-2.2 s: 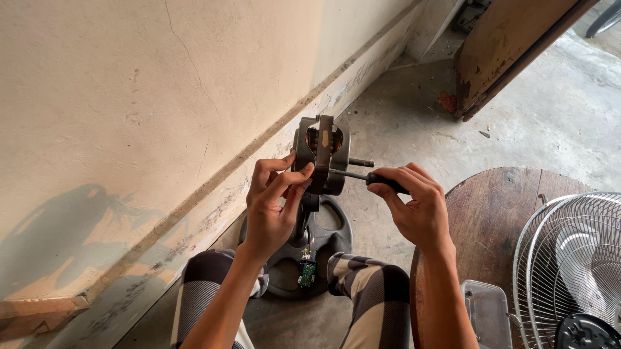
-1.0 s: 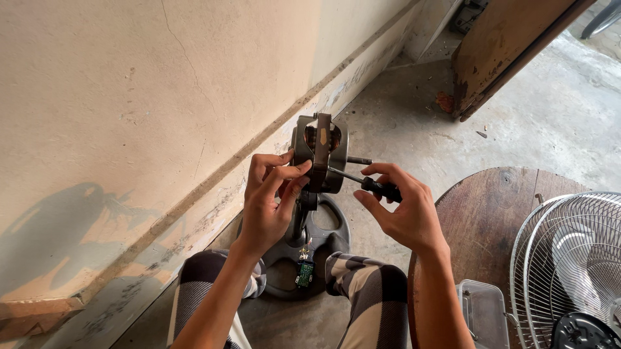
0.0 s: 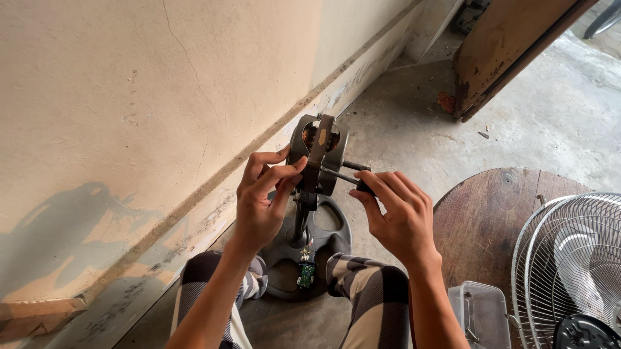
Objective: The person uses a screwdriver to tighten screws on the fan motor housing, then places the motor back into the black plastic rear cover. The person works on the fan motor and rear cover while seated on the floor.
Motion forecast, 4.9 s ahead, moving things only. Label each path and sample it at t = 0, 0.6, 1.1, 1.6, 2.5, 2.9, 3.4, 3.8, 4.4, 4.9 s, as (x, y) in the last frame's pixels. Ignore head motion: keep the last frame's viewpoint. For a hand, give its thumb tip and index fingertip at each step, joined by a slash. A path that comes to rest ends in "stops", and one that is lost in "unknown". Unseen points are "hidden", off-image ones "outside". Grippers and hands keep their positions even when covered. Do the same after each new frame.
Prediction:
grey metal fan motor: (318, 153) (318, 154) (318, 153) (317, 154) (319, 158) (318, 159) (316, 163) (316, 163) (309, 164) (306, 165)
black-handled screwdriver: (361, 184) (359, 186) (359, 187) (364, 185) (383, 170) (377, 168) (372, 169) (377, 169) (369, 171) (363, 175)
left hand: (299, 176)/(306, 164) (298, 179)/(305, 169) (300, 175)/(302, 168) (334, 191)/(301, 163) (302, 192)/(288, 151) (312, 197)/(291, 147) (288, 177)/(283, 137) (328, 220)/(274, 155) (293, 202)/(265, 160) (305, 217)/(270, 164)
right hand: (351, 189)/(357, 175) (351, 192)/(356, 177) (355, 188)/(356, 178) (357, 189)/(359, 178) (367, 172)/(370, 155) (365, 169)/(360, 154) (358, 173)/(357, 162) (362, 170)/(360, 153) (348, 178)/(351, 159) (336, 189)/(345, 173)

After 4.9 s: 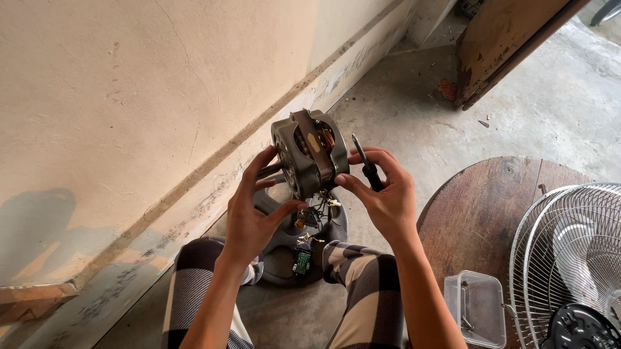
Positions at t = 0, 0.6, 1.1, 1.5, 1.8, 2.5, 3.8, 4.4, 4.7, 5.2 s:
grey metal fan motor: (310, 152) (311, 151) (323, 166) stops
black-handled screwdriver: (368, 166) (372, 173) (373, 188) (434, 258) (493, 299) (533, 328) outside outside outside outside
long silver bolt: hidden hidden hidden hidden hidden hidden hidden (525, 341) outside outside
left hand: (306, 207)/(271, 150) (304, 201)/(290, 159) (302, 205)/(274, 177) (362, 257)/(357, 244) (422, 287)/(420, 275) (497, 327)/(501, 316) (477, 327)/(472, 328) (516, 346)/(515, 334) outside outside
right hand: (339, 179)/(350, 162) (339, 177)/(349, 168) (353, 187)/(355, 168) (415, 247)/(405, 246) (473, 288)/(451, 293) (517, 320)/(511, 313) outside/(510, 347) outside/(514, 341) outside/(501, 339) outside/(447, 344)

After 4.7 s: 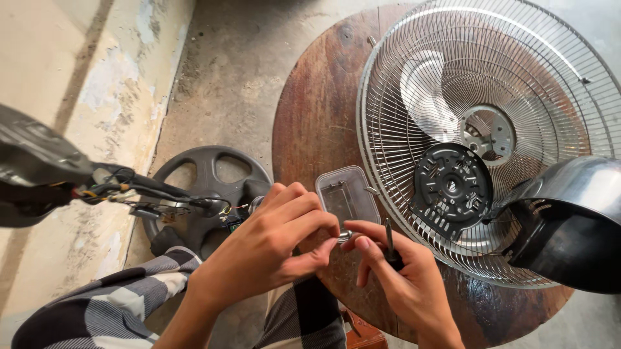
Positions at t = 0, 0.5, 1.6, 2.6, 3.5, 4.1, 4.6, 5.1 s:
black-handled screwdriver: (391, 248) (323, 272) (211, 319) (199, 327) (201, 328) (203, 338) outside (198, 345)
long silver bolt: (344, 237) (266, 279) (148, 346) outside outside outside outside (162, 328)
left hand: (334, 252)/(333, 234) (252, 302)/(238, 285) outside outside outside outside outside (98, 338)/outside
right hand: (361, 245)/(350, 227) (287, 274)/(277, 268) (176, 330)/(176, 324) (165, 339)/(167, 330) (167, 339)/(168, 330) (169, 344)/(165, 331) outside/(148, 345) (167, 333)/(157, 321)

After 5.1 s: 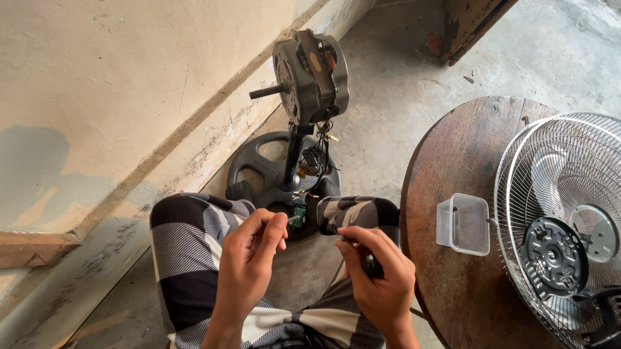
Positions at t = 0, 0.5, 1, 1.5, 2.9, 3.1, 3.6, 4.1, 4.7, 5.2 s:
black-handled screwdriver: (371, 264) (378, 206) (363, 162) (354, 146) (344, 153) (346, 154) (344, 152) (339, 149) (345, 141) (343, 143)
long silver bolt: (342, 238) (335, 187) (325, 146) (323, 137) hidden hidden hidden hidden hidden hidden
left hand: (279, 222)/(283, 241) (285, 170)/(285, 162) (282, 143)/(281, 139) (286, 142)/(285, 137) (280, 142)/(278, 140) (289, 141)/(285, 139) (290, 143)/(291, 140) (287, 144)/(289, 140) (310, 141)/(291, 130) (303, 146)/(281, 130)
right hand: (341, 245)/(343, 231) (346, 198)/(347, 185) (332, 158)/(335, 148) (327, 141)/(329, 133) (319, 148)/(319, 141) (323, 147)/(323, 141) (322, 146)/(322, 143) (315, 143)/(314, 139) (317, 135)/(316, 132) (316, 138)/(314, 132)

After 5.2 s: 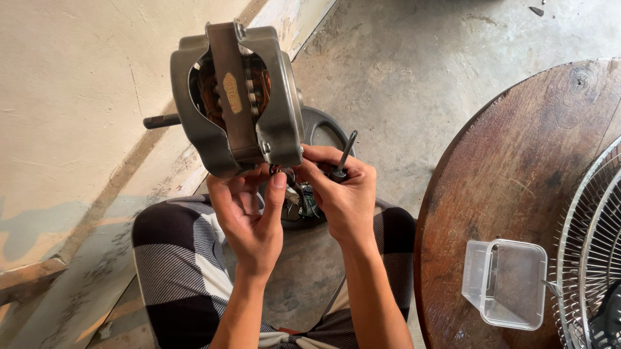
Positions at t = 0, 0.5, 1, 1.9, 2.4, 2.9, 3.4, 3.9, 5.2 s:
black-handled screwdriver: (343, 163) (329, 163) (331, 156) (330, 159) (330, 160) (332, 162) (331, 164) (331, 169) (330, 160)
left hand: (279, 180)/(246, 160) (281, 182)/(256, 166) (282, 182)/(257, 167) (284, 184)/(261, 167) (257, 171)/(257, 163) (258, 170)/(257, 163) (255, 166)/(255, 160) (256, 169)/(255, 162) (256, 166)/(252, 158)
right hand: (302, 160)/(300, 149) (293, 161)/(288, 157) (291, 160)/(291, 155) (297, 160)/(295, 158) (298, 159)/(294, 155) (297, 157)/(294, 157) (299, 162)/(294, 163) (300, 164)/(293, 163) (298, 158)/(296, 153)

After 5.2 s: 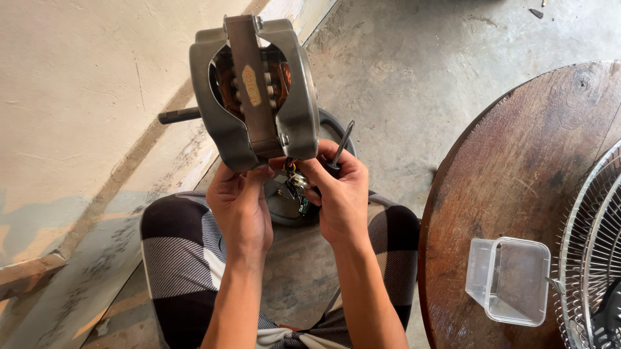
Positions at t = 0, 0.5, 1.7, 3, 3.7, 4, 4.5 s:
grey metal fan motor: (253, 91) (255, 91) (254, 91) (258, 90) (260, 91) (259, 88) (265, 88)
right hand: (305, 155)/(303, 150) (305, 155)/(304, 160) (311, 159)/(304, 159) (309, 151)/(305, 158) (308, 154)/(310, 163) (307, 154)/(305, 154) (317, 153)/(308, 151)

